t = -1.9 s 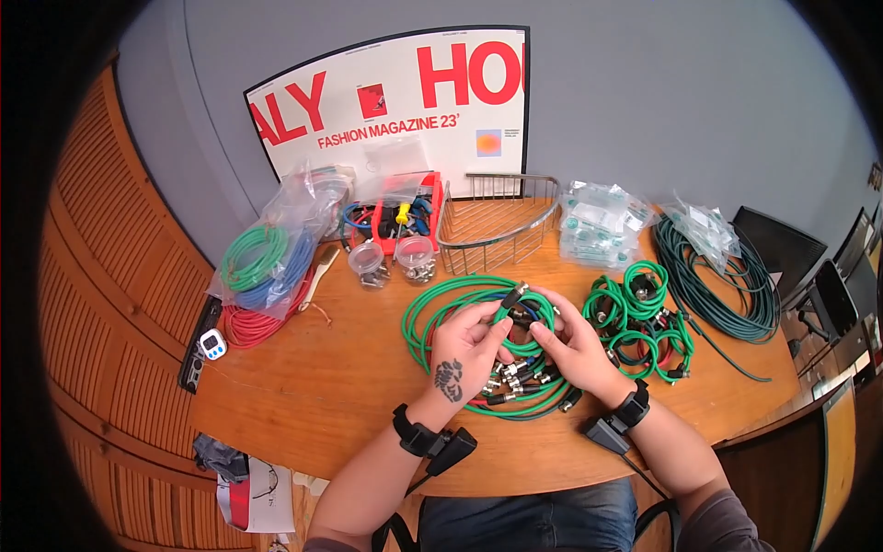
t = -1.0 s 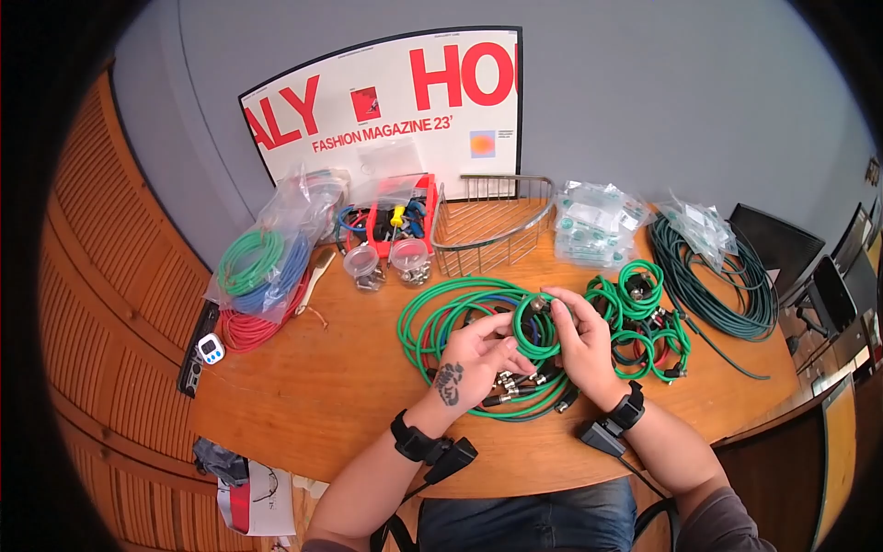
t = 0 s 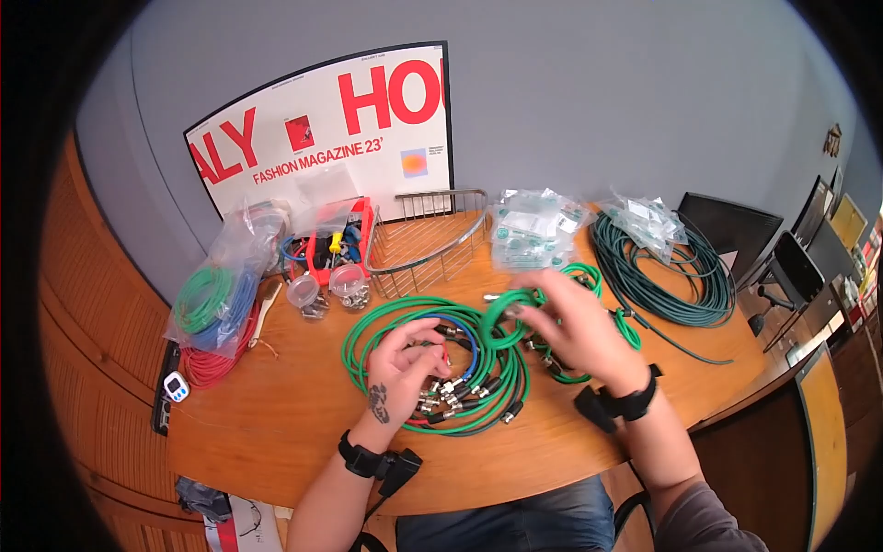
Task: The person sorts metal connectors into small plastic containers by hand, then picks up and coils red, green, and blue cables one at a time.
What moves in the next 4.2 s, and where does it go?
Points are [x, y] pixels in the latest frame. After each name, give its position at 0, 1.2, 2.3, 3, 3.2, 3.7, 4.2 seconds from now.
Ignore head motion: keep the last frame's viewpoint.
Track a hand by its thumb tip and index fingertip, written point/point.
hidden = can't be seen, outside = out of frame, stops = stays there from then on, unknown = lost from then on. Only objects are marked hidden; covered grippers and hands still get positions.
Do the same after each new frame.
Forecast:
short green cable with metal connectors: hidden [421, 329] [442, 324] [432, 327] [434, 316] [434, 322] [428, 312]
left hand: [435, 349]/[435, 322] [384, 328]/[372, 332] [397, 331]/[405, 318] [378, 320]/[393, 304] [384, 322]/[395, 306] [401, 324]/[393, 310] [398, 326]/[388, 302]
right hand: [522, 316]/[520, 289] [510, 344]/[494, 323] [471, 329]/[465, 310] [480, 330]/[463, 317] [463, 343]/[457, 323] [461, 334]/[444, 347] [459, 332]/[434, 340]

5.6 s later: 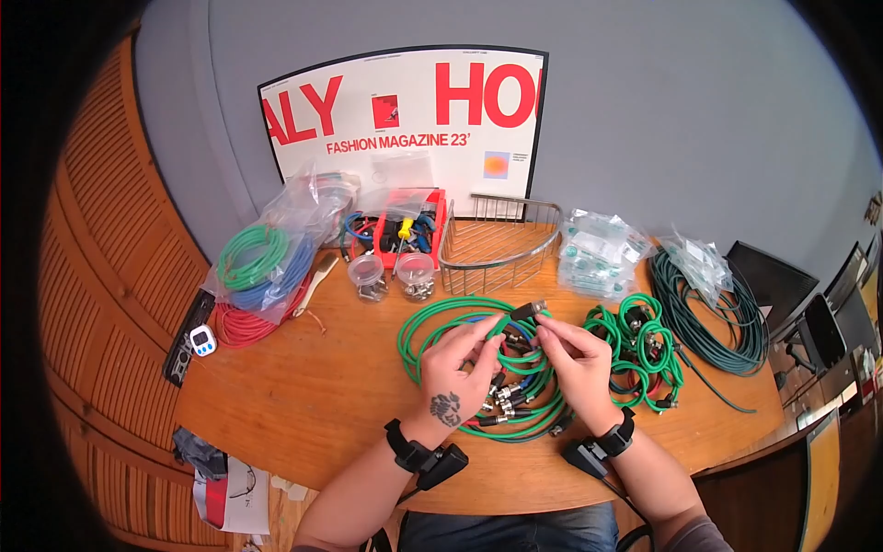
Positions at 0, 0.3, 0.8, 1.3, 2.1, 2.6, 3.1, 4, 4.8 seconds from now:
short green cable with metal connectors: [516, 339] [505, 326] [528, 352] [537, 346] [615, 341] [673, 316] [662, 320] stops
green cable with metal connectors: hidden hidden hidden hidden hidden hidden hidden [476, 355] [447, 317]
left hand: [492, 341]/[496, 314] [481, 328]/[478, 305] [501, 348]/[505, 326] [507, 356]/[515, 333] [493, 337]/[499, 323] [487, 339]/[496, 329] [421, 306]/[423, 301] [439, 336]/[433, 329] [395, 287]/[401, 272]
right hand: [541, 338]/[541, 308] [523, 359]/[546, 291] [532, 344]/[527, 314] [559, 328]/[539, 313] [628, 330]/[625, 309] [677, 306]/[673, 292] [649, 307]/[644, 296] [521, 350]/[513, 338] [551, 353]/[550, 327]

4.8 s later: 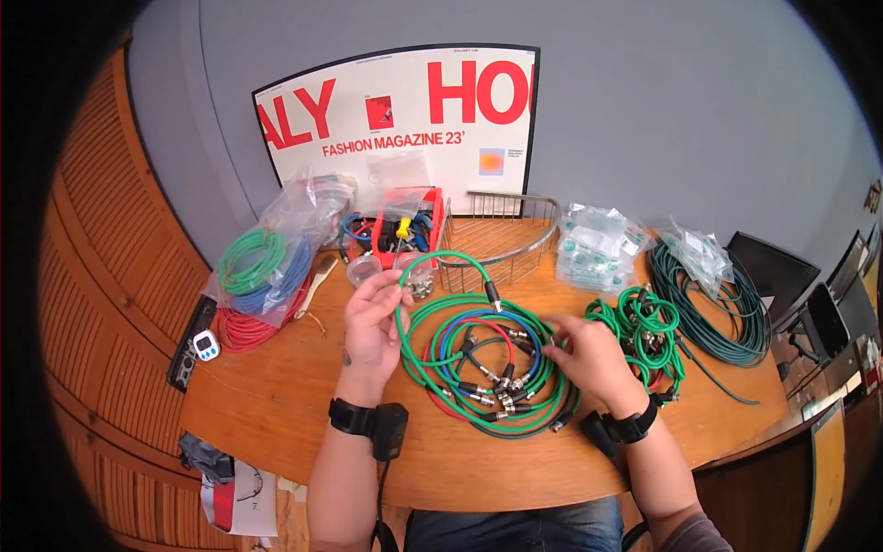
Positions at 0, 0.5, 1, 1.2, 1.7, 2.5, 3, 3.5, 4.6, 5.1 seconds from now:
green cable with metal connectors: [444, 315] [504, 359] [504, 326] [509, 316] [504, 329] [528, 323] [495, 310] [495, 339] [524, 355] [516, 348]
left hand: [392, 286]/[397, 272] [471, 339]/[485, 321] [468, 305]/[479, 315] [471, 314]/[478, 332] [466, 307]/[473, 344] [498, 330]/[509, 337] [465, 309]/[473, 312] [469, 317]/[473, 303] [509, 347]/[512, 349] [499, 339]/[505, 344]
right hand: [550, 349]/[548, 322] [550, 321]/[550, 306] [562, 315]/[552, 294] [552, 324]/[548, 290] [548, 345]/[542, 345] [574, 307]/[548, 310] [552, 314]/[530, 311] [516, 352]/[507, 345] [533, 337]/[536, 321] [540, 339]/[538, 325]

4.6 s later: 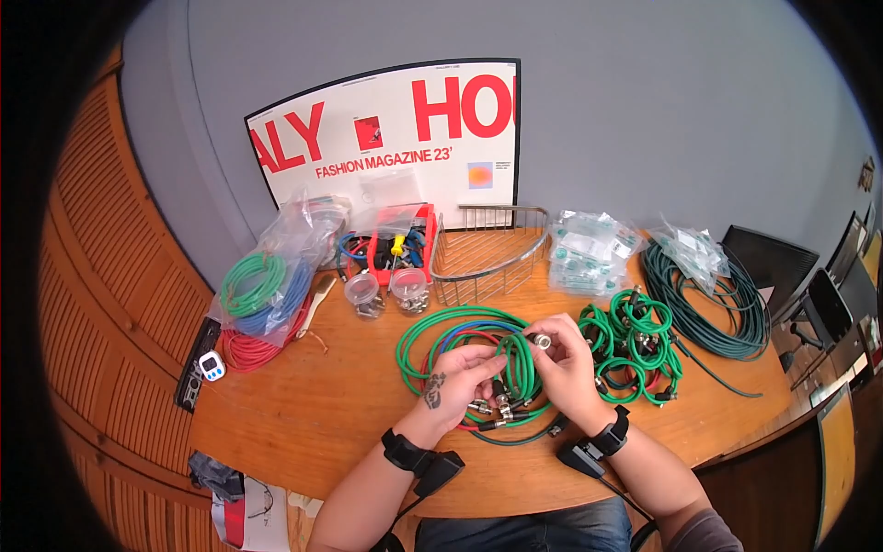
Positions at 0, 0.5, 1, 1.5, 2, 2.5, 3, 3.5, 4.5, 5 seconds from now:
green cable with metal connectors: [517, 363] [509, 356] [498, 337] [491, 344] [488, 349] [505, 352] [499, 350] [499, 350] [503, 346] [496, 350]
left hand: [503, 356]/[506, 358] [492, 349]/[500, 353] [471, 331]/[482, 336] [479, 339]/[480, 349] [473, 342]/[466, 352] [489, 353]/[482, 362] [485, 350]/[479, 358] [485, 350]/[480, 357] [486, 346]/[486, 324] [482, 342]/[478, 318]
right hand: [525, 345]/[528, 330] [531, 347]/[529, 334] [534, 342]/[527, 318] [523, 350]/[516, 323] [515, 361]/[513, 333] [519, 362]/[523, 344] [517, 365]/[513, 360] [515, 366]/[509, 355] [512, 361]/[506, 333] [506, 362]/[495, 337]

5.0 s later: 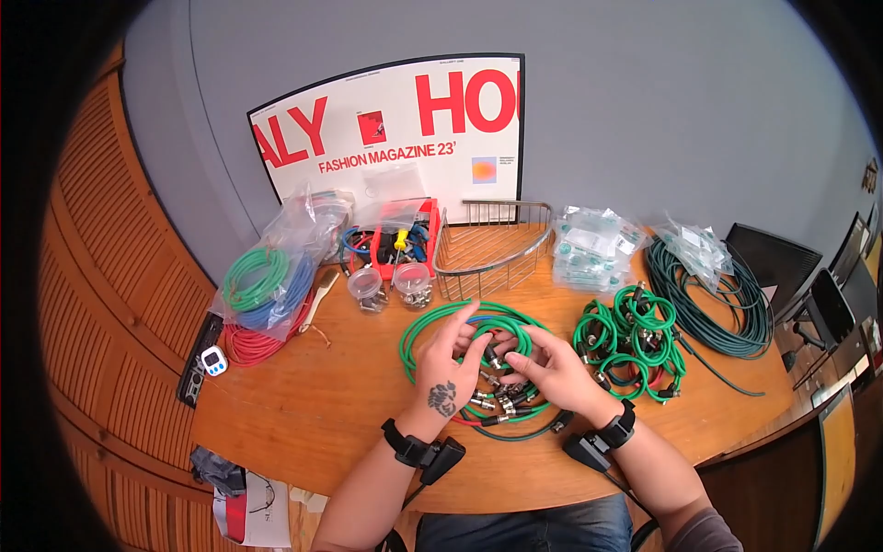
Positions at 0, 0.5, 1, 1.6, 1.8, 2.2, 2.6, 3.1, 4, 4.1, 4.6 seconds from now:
green cable with metal connectors: [499, 345] [498, 350] [563, 308] [565, 320] stops
green cable with metal connectors: hidden hidden hidden hidden [476, 349] [480, 347] [487, 337] [495, 297] [474, 321] [473, 327] [483, 340]
left hand: [485, 336]/[481, 313] [481, 346]/[480, 332] [473, 332]/[473, 316] [419, 320]/[417, 317] [422, 330]/[413, 333] [444, 344]/[433, 346] [441, 338]/[426, 319] [413, 295]/[427, 326] [478, 349]/[472, 309] [476, 349]/[464, 311] [445, 334]/[445, 317]
right hand: [509, 357]/[498, 332] [511, 363]/[509, 331] [567, 308]/[570, 280] [557, 310]/[557, 305] [506, 354]/[516, 346] [536, 346]/[541, 327] [541, 339]/[543, 320] [592, 297]/[598, 279] [558, 310]/[536, 312] [557, 311]/[536, 322] [511, 364]/[503, 345]

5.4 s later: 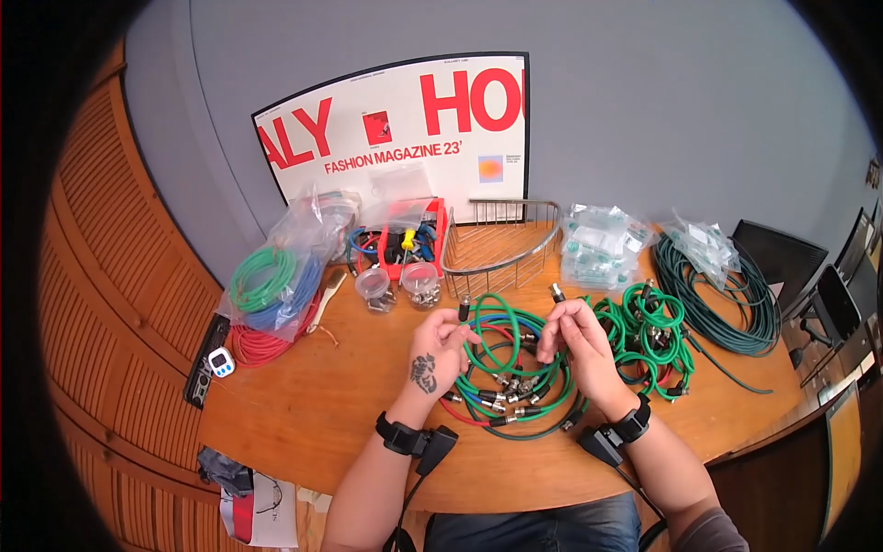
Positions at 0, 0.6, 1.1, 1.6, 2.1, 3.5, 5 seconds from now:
green cable with metal connectors: [499, 335] [508, 359] [519, 365] [510, 364] [497, 342] [497, 335] [505, 336]
left hand: [468, 324]/[464, 317] [490, 337]/[494, 333] [506, 355]/[505, 343] [499, 342]/[498, 333] [491, 334]/[492, 330] [486, 339]/[486, 329] [479, 330]/[476, 324]
right hand: [560, 326]/[548, 306] [531, 348]/[512, 326] [535, 340]/[523, 324] [518, 356]/[516, 349] [515, 371]/[504, 342] [518, 371]/[516, 355] [538, 332]/[527, 336]

